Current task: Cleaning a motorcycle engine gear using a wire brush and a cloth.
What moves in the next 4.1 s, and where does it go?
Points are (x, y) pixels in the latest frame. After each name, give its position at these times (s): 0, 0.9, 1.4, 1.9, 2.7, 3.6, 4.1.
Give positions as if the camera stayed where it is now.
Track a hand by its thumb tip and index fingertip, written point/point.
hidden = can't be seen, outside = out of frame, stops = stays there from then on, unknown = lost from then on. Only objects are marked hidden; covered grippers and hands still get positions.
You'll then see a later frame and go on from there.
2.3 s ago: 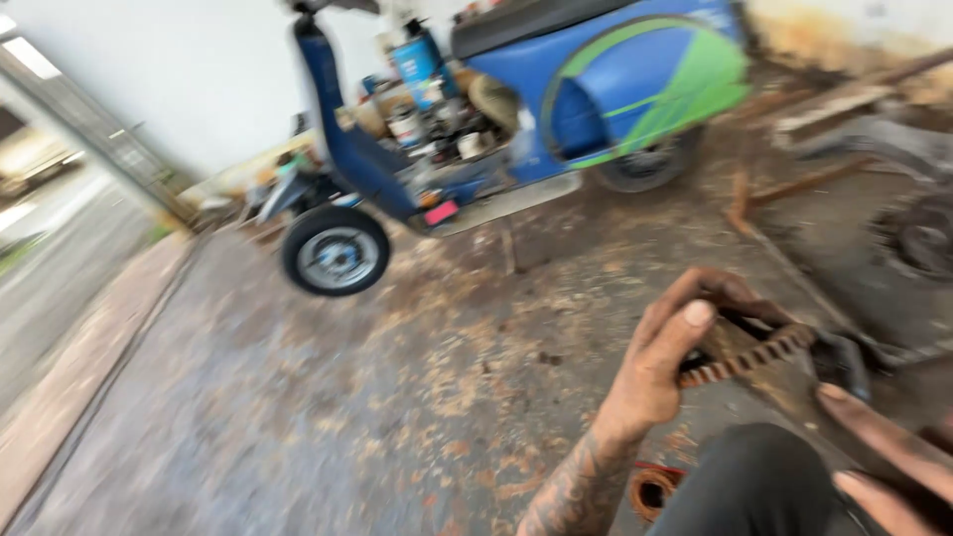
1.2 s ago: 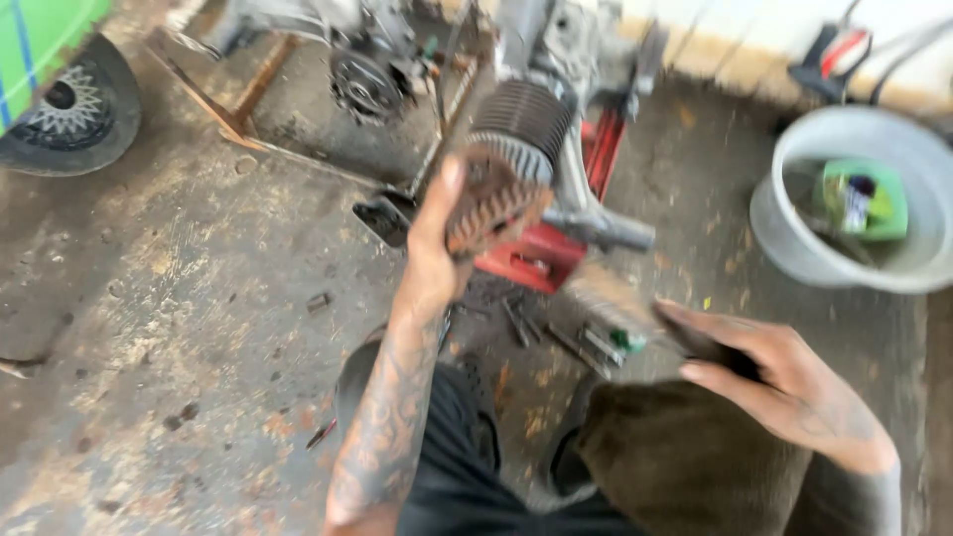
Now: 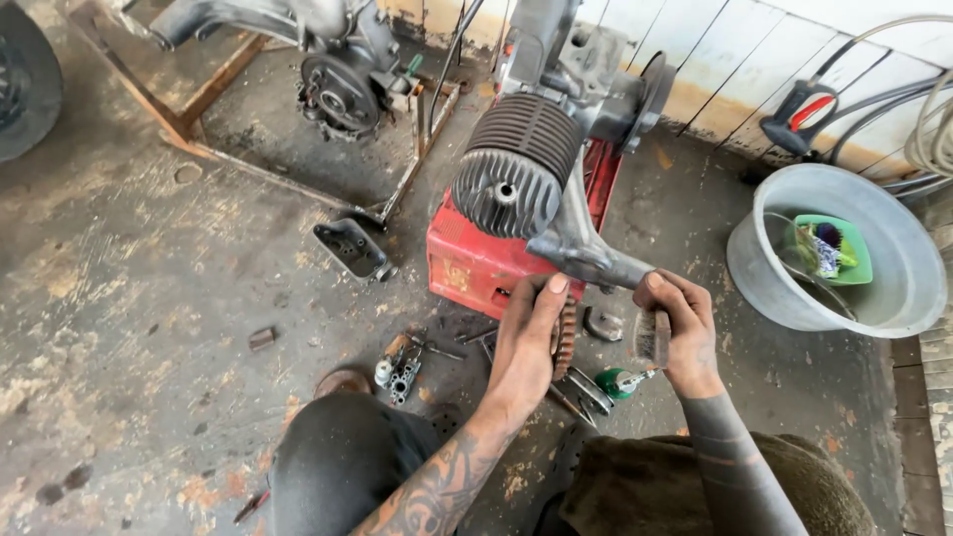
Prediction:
rusty toothed ring gear: (561, 337) (580, 355) (576, 350) (588, 356) (577, 360) (511, 265) (555, 175)
wooden wire brush: (651, 331) (613, 379) (652, 307) (623, 396) (636, 333) (715, 273) outside
left hand: (557, 285)/(567, 294) (598, 306)/(570, 326) (586, 297)/(563, 318) (599, 302)/(575, 314) (580, 301)/(562, 319) (546, 228)/(490, 208) (580, 155)/(570, 137)
right hand: (652, 273)/(642, 308) (619, 315)/(621, 326) (680, 285)/(672, 290) (630, 315)/(644, 334) (641, 303)/(636, 312) (758, 235)/(702, 264) outside

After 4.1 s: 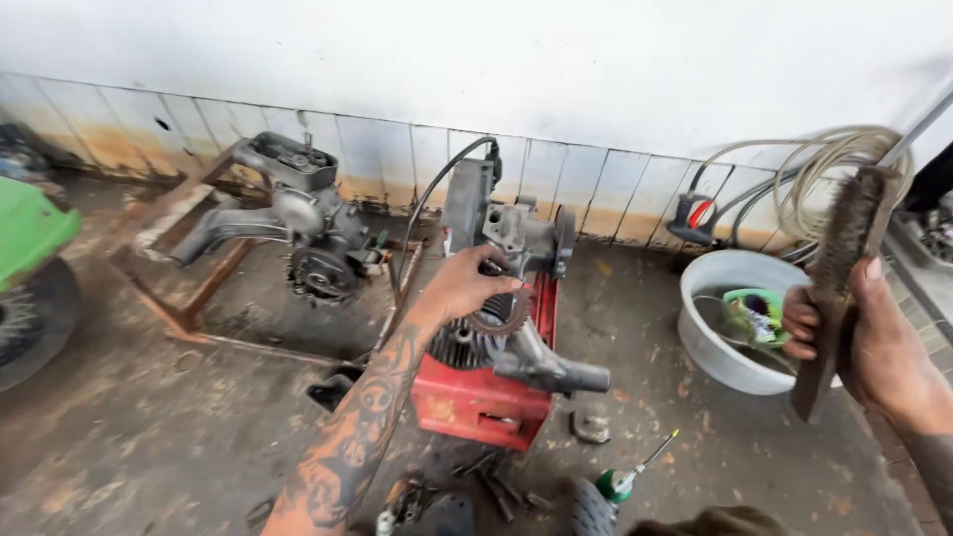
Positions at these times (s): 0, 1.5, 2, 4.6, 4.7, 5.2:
rusty toothed ring gear: (499, 304) hidden hidden hidden hidden (506, 501)
wooden wire brush: (843, 283) outside outside outside outside (496, 472)
olive-brown cloth: (715, 523) outside outside outside outside hidden
left hand: (513, 287)/(505, 273) outside outside unknown
right hand: (865, 251)/(808, 289) outside outside outside outside (529, 501)/(533, 482)

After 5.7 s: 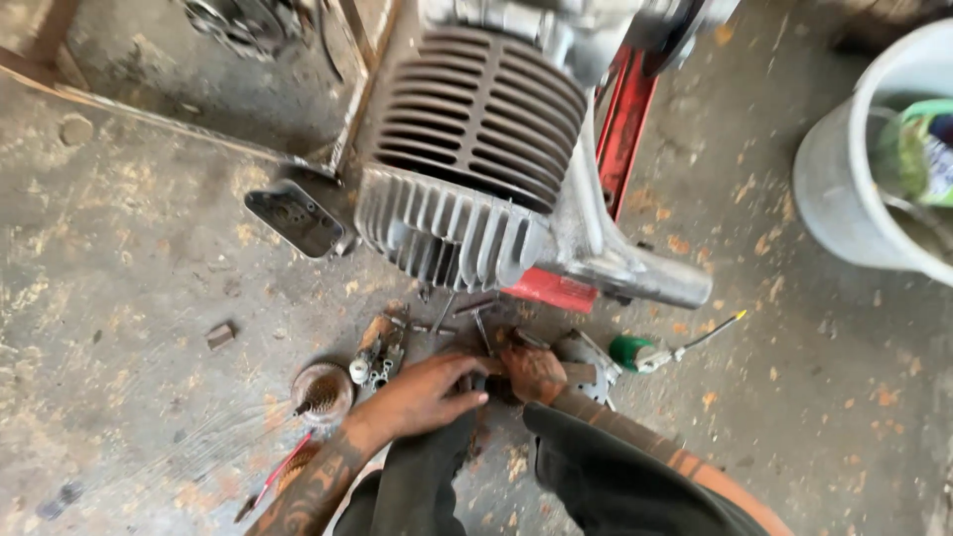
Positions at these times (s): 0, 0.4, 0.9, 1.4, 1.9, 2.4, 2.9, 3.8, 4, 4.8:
rusty toothed ring gear: (513, 391) (516, 387) (506, 393) (509, 370) outside outside outside (485, 191) (517, 176) (474, 177)
wooden wire brush: (490, 361) (483, 360) (481, 356) (526, 319) outside outside outside (717, 186) (613, 179) (570, 178)
olive-brown cloth: hidden hidden hidden hidden outside (655, 344) (643, 319) stops
left hand: (479, 398)/(482, 376) (364, 457)/(373, 424) outside/(300, 506) outside outside (654, 306)/(647, 294) (479, 360)/(524, 338) (543, 288)/(510, 71) (516, 198)/(522, 65) (464, 177)/(484, 84)
right hand: (511, 363)/(503, 341) (511, 394)/(517, 376) (502, 406)/(507, 383) (518, 358)/(537, 344) outside outside outside (715, 211)/(672, 113) (705, 166)/(629, 151) (617, 122)/(600, 142)

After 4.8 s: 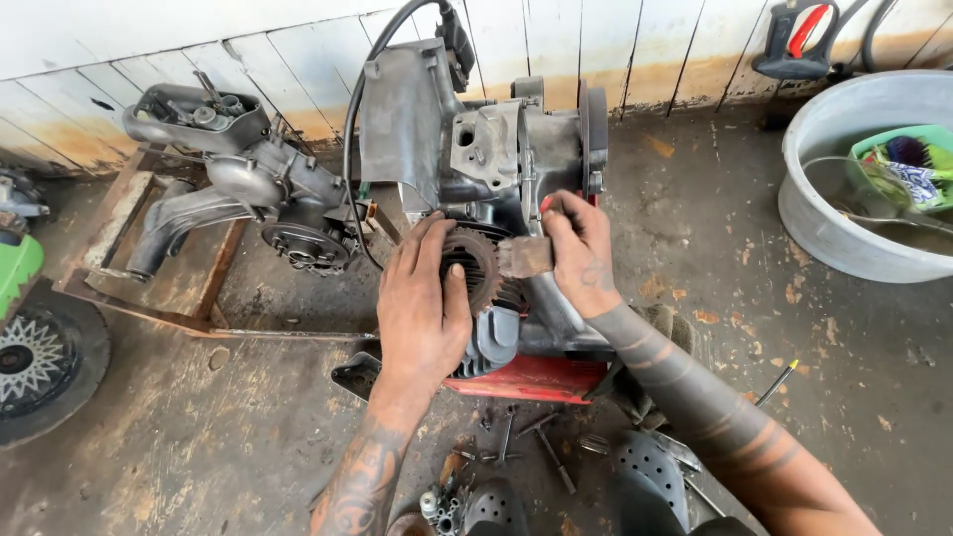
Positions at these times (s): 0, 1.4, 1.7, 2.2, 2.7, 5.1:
left hand: (456, 269)/(454, 220) (472, 269)/(462, 219) (476, 268)/(466, 216) (471, 264)/(463, 215) (470, 261)/(462, 214) unknown

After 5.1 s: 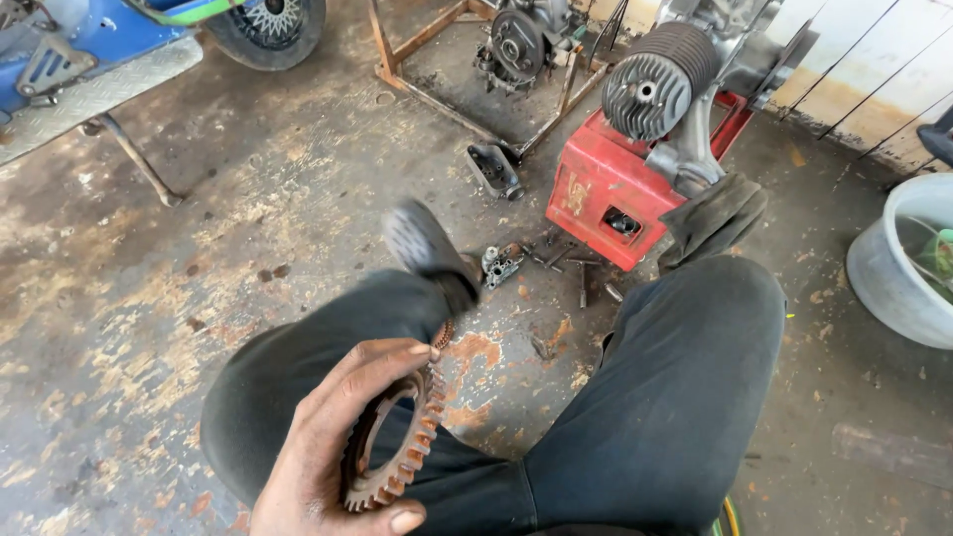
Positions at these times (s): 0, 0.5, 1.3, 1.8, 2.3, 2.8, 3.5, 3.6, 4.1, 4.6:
rusty toothed ring gear: (393, 435) (326, 442) (487, 387) (523, 362) (513, 354) (519, 357) (525, 355) (525, 357) (536, 370) (518, 365)
wooden wire brush: hidden hidden (644, 362) (527, 382) (549, 374) (567, 344) (556, 328) (553, 334) (560, 330) (545, 335)
left hand: (429, 509)/(432, 362) (340, 489)/(358, 377) (455, 359)/(515, 356) (486, 340)/(520, 341) (483, 333)/(518, 321) (496, 333)/(529, 329) (502, 332)/(535, 319) (499, 330)/(532, 326) (509, 345)/(539, 335) (490, 336)/(523, 333)

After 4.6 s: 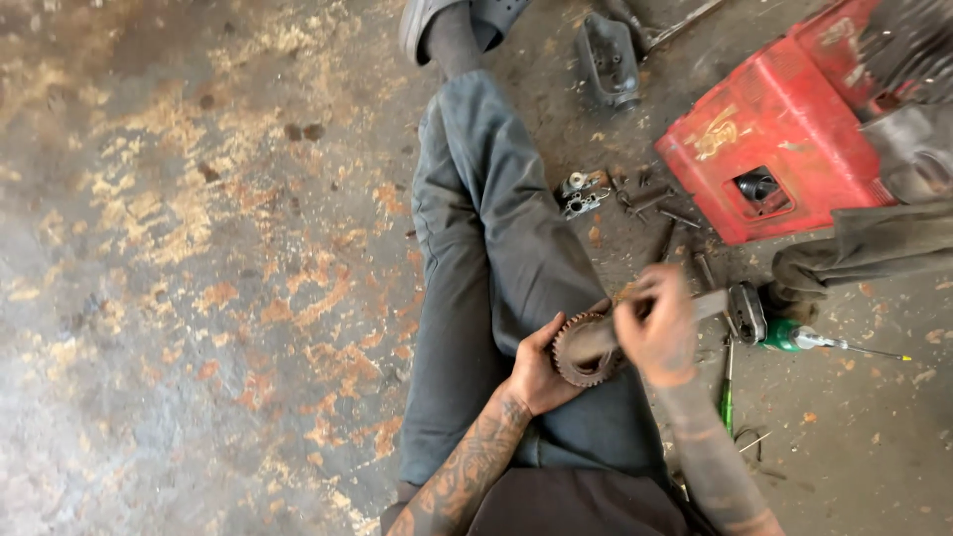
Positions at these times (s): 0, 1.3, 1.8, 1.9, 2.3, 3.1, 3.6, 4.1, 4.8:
rusty toothed ring gear: (585, 350) (570, 345) (543, 340) (542, 336) (530, 328) (513, 323) (487, 314) (490, 308) (485, 306)
wooden wire brush: (633, 325) (623, 347) (607, 323) (596, 324) (558, 316) (561, 315) (540, 310) (538, 294) (524, 317)
left hand: (561, 302)/(604, 311) (546, 315)/(590, 299) (520, 307)/(563, 290) (518, 301)/(561, 287) (499, 296)/(536, 297) (480, 296)/(519, 270) (434, 295)/(477, 266) (442, 290)/(490, 262) (447, 301)/(488, 264)
right hand: (632, 300)/(636, 286) (623, 319)/(629, 296) (605, 301)/(611, 281) (589, 300)/(592, 280) (553, 288)/(554, 275) (556, 293)/(559, 279) (528, 327)/(543, 284) (541, 325)/(542, 294) (532, 329)/(527, 306)

